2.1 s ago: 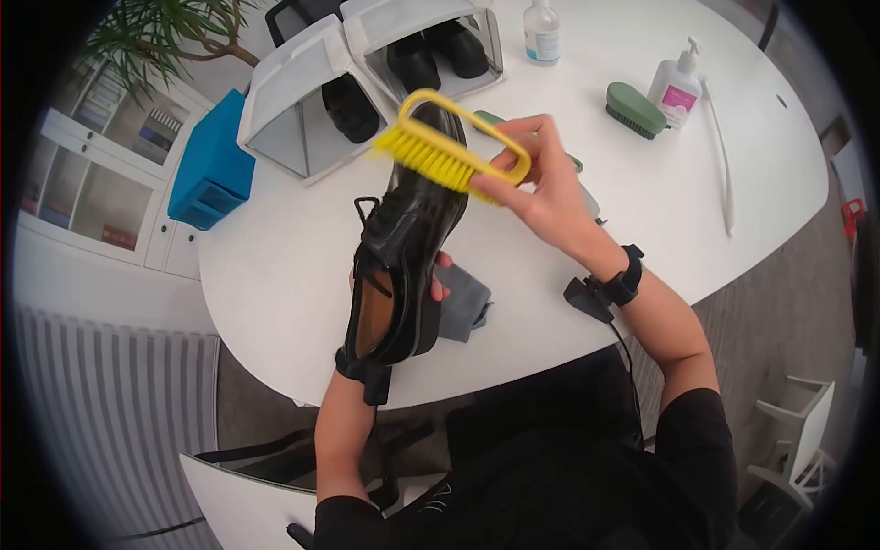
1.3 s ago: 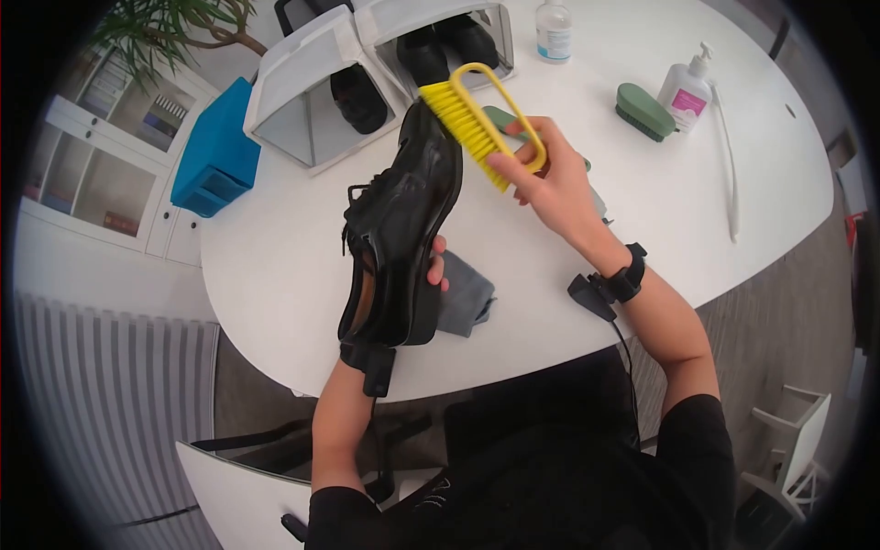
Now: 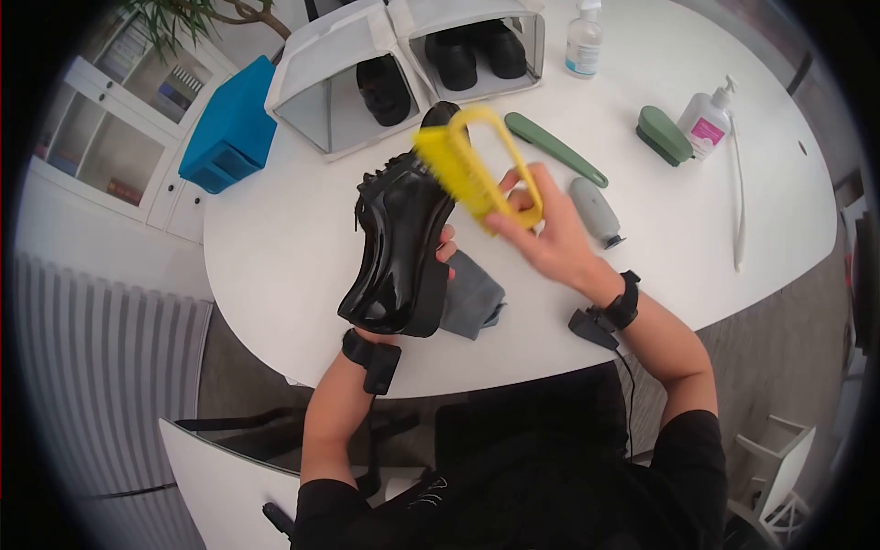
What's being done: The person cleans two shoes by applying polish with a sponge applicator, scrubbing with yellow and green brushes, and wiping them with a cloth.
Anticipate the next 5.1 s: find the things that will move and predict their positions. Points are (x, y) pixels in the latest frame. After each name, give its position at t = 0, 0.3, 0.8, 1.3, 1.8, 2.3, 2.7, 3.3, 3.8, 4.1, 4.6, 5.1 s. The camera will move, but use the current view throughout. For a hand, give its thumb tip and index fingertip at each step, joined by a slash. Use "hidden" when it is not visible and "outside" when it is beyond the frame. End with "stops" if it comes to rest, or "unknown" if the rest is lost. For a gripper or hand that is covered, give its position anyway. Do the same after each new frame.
black leather shoe: (404, 227) (424, 191) (420, 215) (397, 194) (390, 186) (388, 209) (390, 219) (420, 215) (433, 217) (430, 226) (416, 225) (406, 215)
yellow scrub brush: (478, 168) (435, 239) (417, 265) (431, 243) (420, 242) (423, 263) (485, 171) (460, 325) (503, 126) (445, 178) (470, 317) (513, 168)
left hand: (387, 230)/(436, 211) (409, 239)/(426, 221) (395, 233)/(431, 220) (410, 246)/(432, 220) (371, 215)/(415, 206) (392, 225)/(418, 214) (356, 209)/(405, 196) (370, 198)/(423, 192) (367, 200)/(422, 189) (358, 202)/(410, 191) (363, 193)/(412, 190) (360, 191)/(405, 182)
right hand: (487, 218)/(503, 188) (463, 281)/(472, 234) (456, 295)/(457, 254) (461, 293)/(467, 251) (447, 281)/(462, 242) (451, 306)/(462, 264) (480, 224)/(497, 202) (480, 355)/(469, 322) (495, 185)/(522, 152) (460, 219)/(461, 189) (517, 310)/(478, 302) (517, 218)/(532, 194)

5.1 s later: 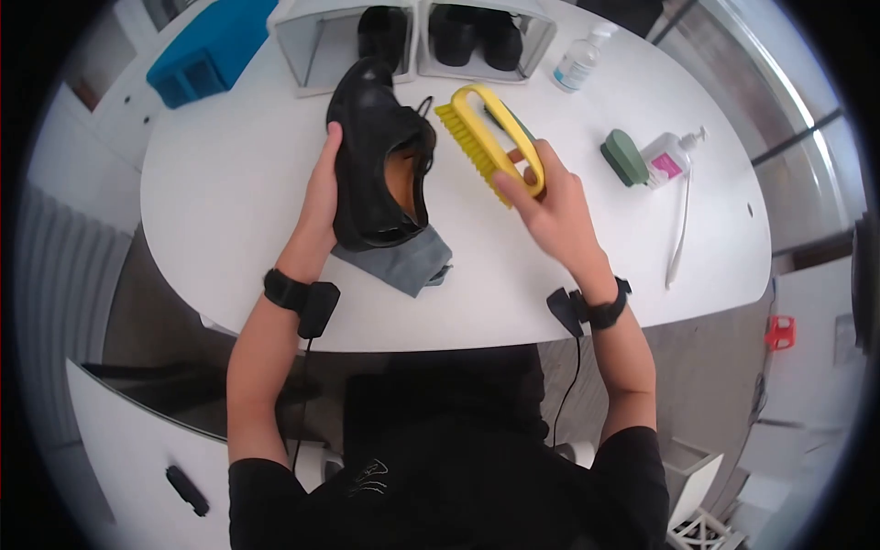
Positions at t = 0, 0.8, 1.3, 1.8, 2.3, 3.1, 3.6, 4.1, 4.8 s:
black leather shoe: (377, 158) (355, 147) (351, 168) (355, 177) (364, 181) (362, 176) (356, 169) (371, 170) (361, 170)
yellow scrub brush: (491, 142) (443, 186) stops
left hand: (342, 121)/(383, 128) (314, 126)/(354, 129) (314, 133)/(338, 141) (320, 147)/(341, 153) (316, 137)/(354, 141) (320, 137)/(353, 141) (319, 139)/(347, 147) (323, 132)/(363, 132) (322, 133)/(356, 139)
right hand: (492, 183)/(509, 166) (490, 234)/(491, 186) (448, 354)/(440, 308) (428, 396)/(411, 360) (468, 414)/(444, 381) (446, 428)/(425, 400) (383, 413)/(375, 390) (467, 380)/(478, 366) (426, 396)/(461, 392)

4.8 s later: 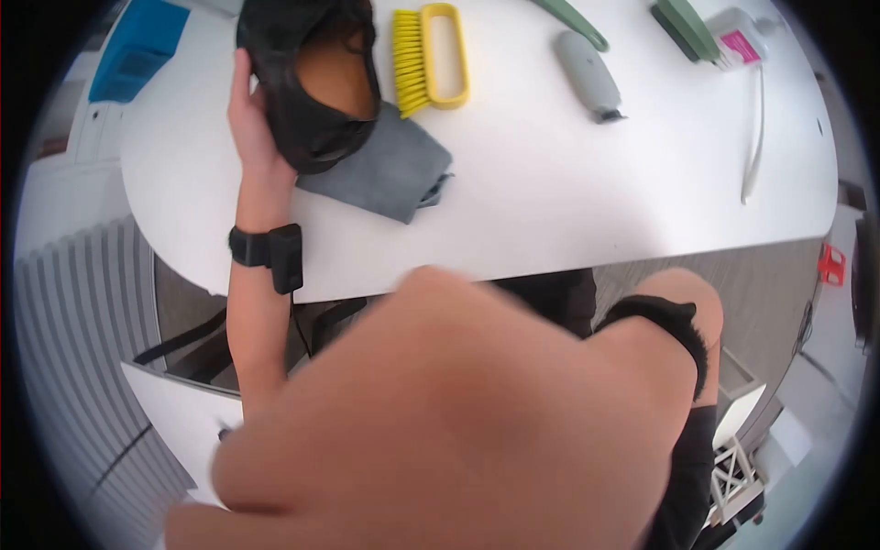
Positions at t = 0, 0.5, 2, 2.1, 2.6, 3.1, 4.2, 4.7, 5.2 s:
black leather shoe: (309, 71) (311, 57) (399, 82) (407, 89) (419, 105) (459, 102) (444, 88) (428, 89) (434, 100)
gray shoe polish applicator: (588, 76) hidden outside (515, 11) (456, 61) outside outside (482, 14) outside
left hand: (237, 54)/(295, 38) (235, 44)/(294, 17) (372, 96)/(391, 62) (387, 105)/(401, 65) (441, 136)/(422, 61) (454, 148)/(438, 72) (389, 131)/(424, 89) (373, 88)/(415, 80) (361, 110)/(419, 96)
right hand: (349, 445)/(397, 450) (504, 42)/(526, 40) (468, 11)/outside (469, 28)/outside (447, 70)/outside outside outside (497, 34)/outside outside

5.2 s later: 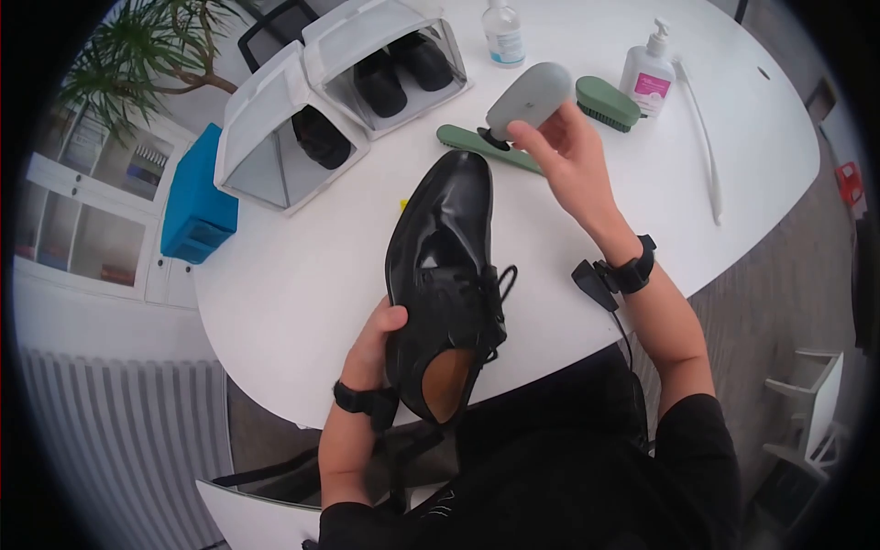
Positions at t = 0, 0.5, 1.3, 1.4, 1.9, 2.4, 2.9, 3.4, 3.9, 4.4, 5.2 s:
black leather shoe: (443, 282) (438, 280) (433, 276) (435, 279) (428, 270) (426, 272) (421, 260) (430, 273) (403, 263) (397, 267) (404, 273)
gray shoe polish applicator: (528, 103) (455, 202) (458, 199) (481, 162) (473, 180) (523, 108) (466, 186) (508, 109) (464, 182) (473, 155) (495, 108)
left hand: (402, 303)/(436, 276) (401, 293)/(428, 274) (391, 284)/(429, 269) (396, 290)/(436, 276) (380, 272)/(430, 263) (374, 268)/(444, 261) (371, 258)/(423, 251) (388, 268)/(435, 264) (351, 254)/(415, 237) (372, 269)/(425, 252) (352, 271)/(424, 277)
right hand: (509, 130)/(517, 98) (456, 237)/(446, 198) (459, 232)/(455, 189) (470, 197)/(476, 155) (473, 209)/(471, 162) (507, 133)/(517, 108) (463, 217)/(463, 175) (491, 135)/(502, 111) (450, 219)/(450, 177) (459, 184)/(465, 152) (468, 141)/(477, 106)

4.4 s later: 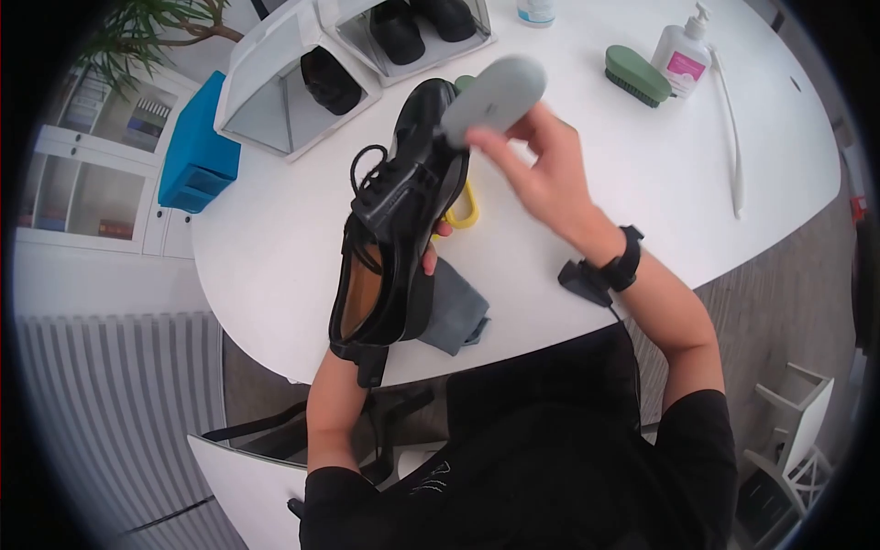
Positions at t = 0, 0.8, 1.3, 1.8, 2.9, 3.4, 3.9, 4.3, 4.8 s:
black leather shoe: (400, 217) (407, 224) (392, 213) (390, 222) (397, 217) (386, 218) (373, 219) (366, 219) (357, 222)
gray shoe polish applicator: (492, 103) (522, 55) (480, 98) (448, 178) (457, 187) (474, 159) (426, 252) (427, 240) (421, 293)
left hand: (372, 218)/(431, 204) (350, 219)/(428, 230) (349, 194)/(421, 198) (343, 207)/(402, 201) (364, 205)/(419, 200) (373, 215)/(422, 199) (387, 237)/(387, 197) (376, 237)/(372, 196) (371, 232)/(381, 198)
right hand: (475, 131)/(484, 99) (490, 86)/(502, 51) (457, 130)/(458, 99) (425, 226)/(423, 182) (423, 227)/(426, 188) (436, 194)/(448, 154) (405, 271)/(399, 225) (404, 260)/(409, 219) (397, 321)/(392, 275)

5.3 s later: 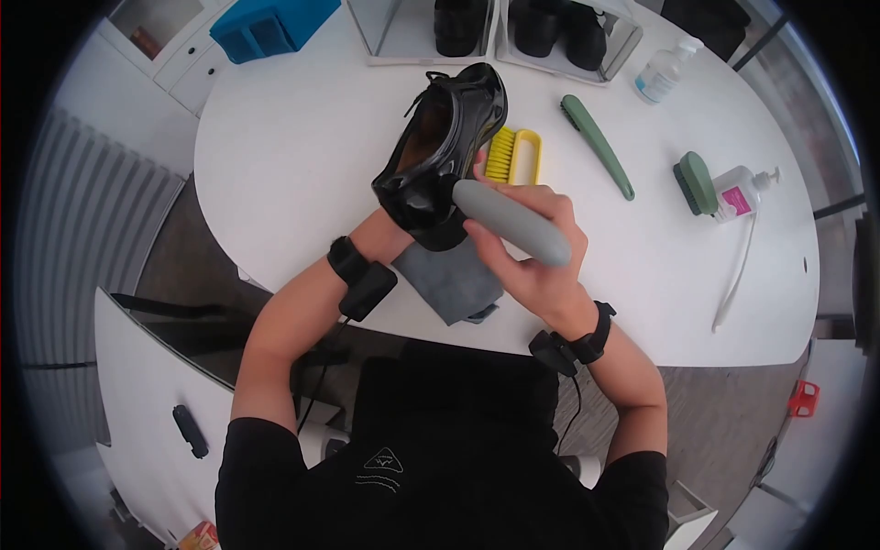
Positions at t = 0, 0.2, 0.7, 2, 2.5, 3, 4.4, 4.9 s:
black leather shoe: (441, 155) (445, 154) (457, 159) (461, 136) (463, 126) (476, 147) (471, 163) (462, 151)
gray shoe polish applicator: (510, 221) (491, 257) (507, 253) (616, 153) (552, 132) (545, 120) (528, 154) (509, 236)
left hand: (449, 153)/(470, 141) (449, 166)/(476, 139) (449, 157)/(460, 141) (409, 97)/(465, 117) (429, 118)/(448, 103) (428, 115)/(484, 123) (446, 110)/(470, 115) (430, 89)/(467, 116)
right hand: (467, 237)/(498, 196) (454, 261)/(479, 218) (469, 248)/(502, 204) (580, 160)/(603, 126) (516, 150)/(566, 128) (499, 135)/(547, 115) (508, 184)/(525, 141) (508, 259)/(505, 218)

